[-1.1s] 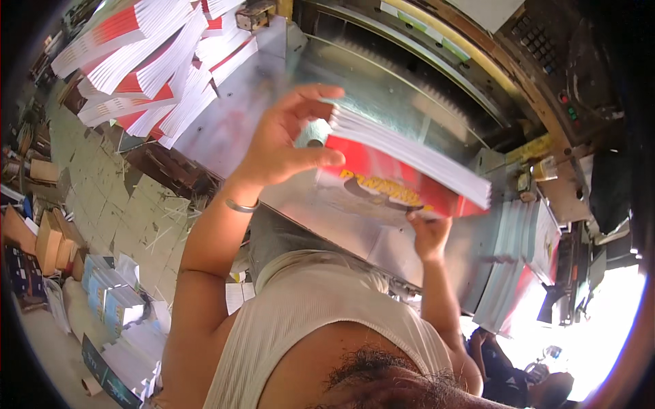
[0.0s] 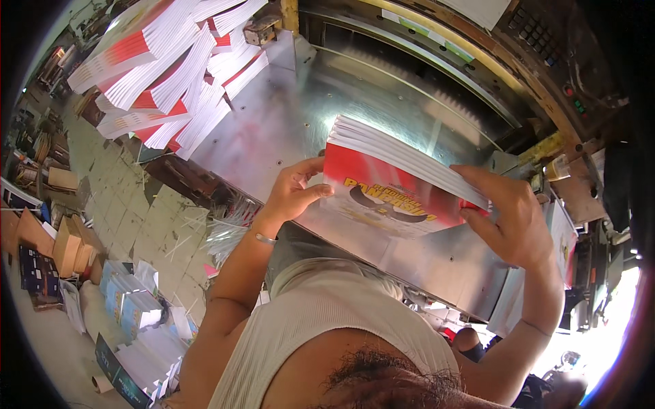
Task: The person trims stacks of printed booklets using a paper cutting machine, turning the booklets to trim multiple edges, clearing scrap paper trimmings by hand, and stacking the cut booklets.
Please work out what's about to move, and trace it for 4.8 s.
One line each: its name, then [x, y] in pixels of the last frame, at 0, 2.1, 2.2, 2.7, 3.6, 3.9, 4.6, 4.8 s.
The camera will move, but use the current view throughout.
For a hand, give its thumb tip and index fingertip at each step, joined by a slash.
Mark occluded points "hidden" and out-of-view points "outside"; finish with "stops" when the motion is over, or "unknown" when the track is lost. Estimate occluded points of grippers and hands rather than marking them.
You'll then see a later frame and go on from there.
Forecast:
stack of red and white booklets: [394, 184] [365, 53] [370, 54] [361, 47] [360, 46] stops
left hand: [333, 192]/[335, 163] [315, 73]/[309, 73] [315, 72]/[309, 73] [313, 72]/[309, 73] stops
right hand: [474, 213]/[464, 167] [406, 67]/[405, 73] [403, 68]/[408, 76] [384, 73]/[395, 55] [377, 70]/[382, 57] [373, 66]/[380, 55] [374, 69]/[377, 53] [370, 70]/[376, 52]

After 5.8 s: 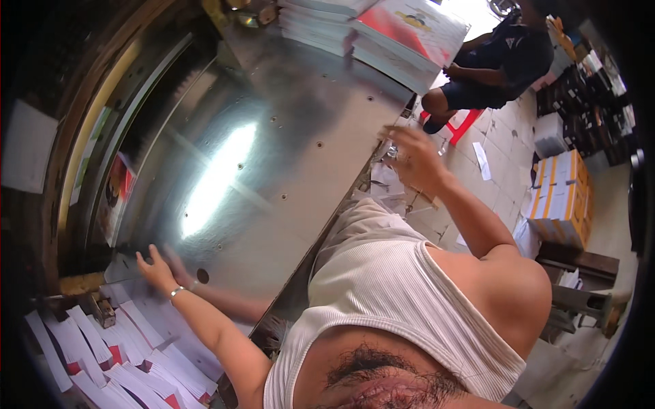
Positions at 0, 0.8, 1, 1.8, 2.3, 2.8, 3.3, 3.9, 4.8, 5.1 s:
stack of red and white booklets: [407, 39] [407, 37] [404, 39] [222, 230] [228, 214] [197, 266] [202, 258] [205, 252] [209, 250] [203, 260]
left hand: [151, 246]/[138, 253] [179, 256]/[162, 260] [187, 255]/[166, 260] [228, 278]/[203, 266] [213, 285]/[205, 266] [200, 316]/[189, 301] [210, 296]/[182, 298] [216, 299]/[197, 297] [224, 304]/[209, 296] [224, 302]/[211, 294]
right hand: [388, 162]/[383, 135] [432, 57]/[433, 42] [396, 70]/[400, 51] [245, 199]/[222, 166] [260, 176]/[248, 144] [278, 69]/[286, 41] [232, 234]/[210, 212] [240, 229]/[216, 204] [242, 227]/[220, 195] [184, 208]/[115, 176]

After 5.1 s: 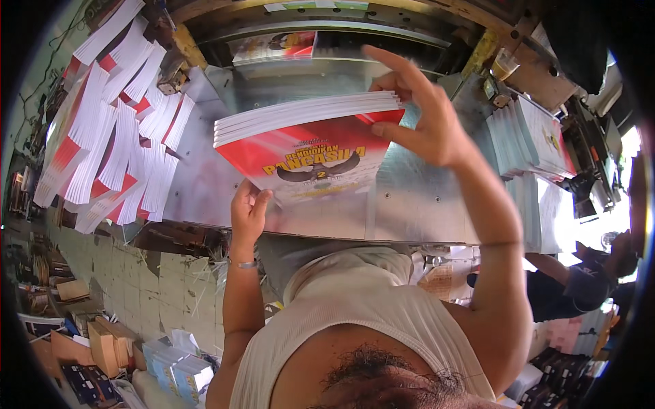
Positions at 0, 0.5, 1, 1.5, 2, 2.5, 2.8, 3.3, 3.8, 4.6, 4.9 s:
stack of red and white booklets: [274, 47] [274, 47] [274, 47] [274, 47] [274, 47] [274, 47] [274, 47] [274, 47] [274, 47] [287, 53] [284, 58]
stack of red and white booklets: [312, 153] [316, 159] [392, 170] [426, 177] [400, 82] [382, 47] [378, 46] [361, 51] [357, 52] [357, 51] [349, 45]
left hand: [268, 190]/[264, 175] [281, 206]/[275, 194] [288, 159]/[278, 122] [385, 118]/[377, 93] [289, 53]/[277, 55] [291, 59]/[278, 60] [298, 55]/[282, 58] [340, 46]/[339, 54] [332, 41]/[344, 48] [252, 47]/[269, 49] [252, 47]/[270, 47]
right hand: [381, 120]/[380, 48] [387, 124]/[361, 98] [487, 173]/[488, 150] [475, 207]/[470, 200] [450, 95]/[443, 96] [419, 53]/[413, 53] [415, 54]/[413, 54] [406, 56]/[404, 58] [376, 48]/[368, 51] [365, 48]/[362, 54] [365, 46]/[357, 53]

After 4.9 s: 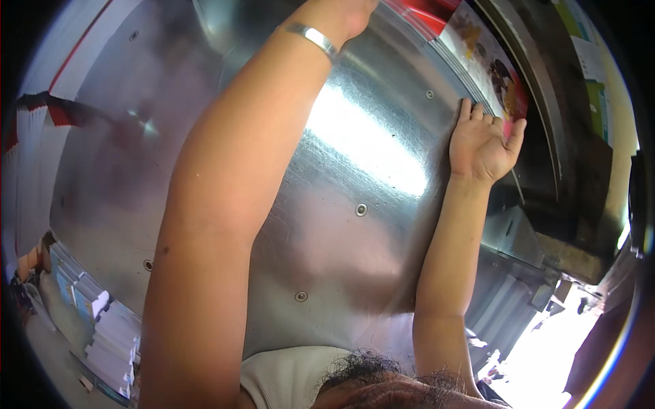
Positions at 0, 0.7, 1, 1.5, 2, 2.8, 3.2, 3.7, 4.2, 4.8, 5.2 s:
stack of red and white booklets: [420, 13] outside outside outside outside stops
stack of red and white booklets: [486, 66] [488, 76] [490, 77] [488, 87] [482, 101] stops
right hand: [522, 120]/[495, 100] [512, 110]/[490, 99] [506, 107]/[486, 97] [504, 105]/[487, 86] [502, 105]/[482, 80] [501, 103]/[483, 99] [501, 103]/[483, 94] [476, 79]/[479, 75] [327, 332]/[353, 293] [354, 362]/[369, 344] [356, 365]/[367, 347]

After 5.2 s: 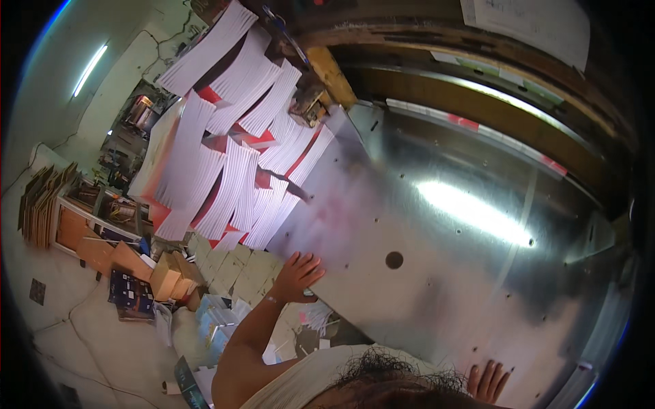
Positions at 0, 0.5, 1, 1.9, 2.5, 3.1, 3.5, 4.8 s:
bunch of paper trimmings: hidden hidden hidden [472, 148] [476, 135] [421, 233] [325, 304] hidden
left hand: [314, 298]/[322, 270] [314, 299]/[319, 270] [312, 294]/[318, 268] [424, 163]/[420, 137] [444, 134]/[433, 110] [415, 283]/[399, 240] [325, 302]/[336, 299] [399, 213]/[382, 178]
right hand: [464, 388]/[476, 365] [468, 385]/[474, 367] [465, 388]/[478, 363] [506, 199]/[528, 168] [518, 161]/[525, 153] [467, 187]/[481, 184] [343, 350]/[322, 324] [560, 176]/[581, 179]

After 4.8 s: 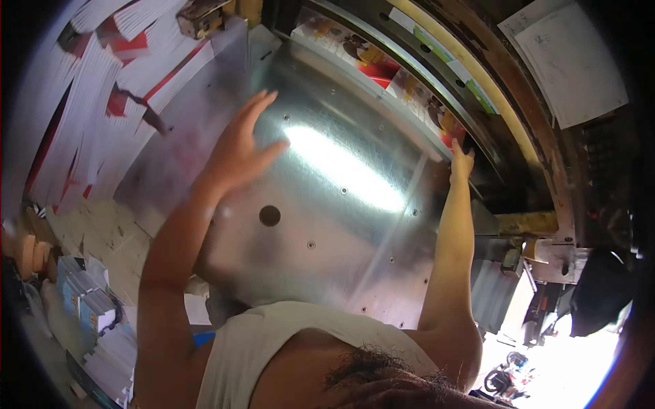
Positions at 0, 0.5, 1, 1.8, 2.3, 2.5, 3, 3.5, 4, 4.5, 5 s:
stack of red and white booklets: [345, 51] [341, 57] [344, 63] [312, 91] [278, 154] [279, 155] [282, 148] [282, 148] [282, 148] hidden hidden
stack of red and white booklets: [427, 110] [424, 118] [427, 124] [417, 145] [388, 221] [390, 228] [386, 240] [371, 290] [355, 300] [277, 203] [290, 174]
left hand: [284, 138]/[270, 94] [300, 33]/[275, 23] [300, 33]/[287, 39] [257, 71]/[245, 60] [214, 144]/[197, 114] [210, 141]/[197, 113] [202, 152]/[187, 125] [207, 159]/[190, 134] [210, 177]/[194, 150] [204, 216]/[183, 189] [168, 192]/[169, 185]
right hand: [454, 139]/[472, 149] [462, 136]/[472, 135] [460, 138]/[474, 135] [453, 161]/[475, 157] [420, 245]/[462, 218] [420, 223]/[451, 180] [407, 238]/[426, 192] [422, 292]/[430, 274] [451, 318]/[468, 291] [316, 251]/[312, 232] [347, 199]/[375, 155]

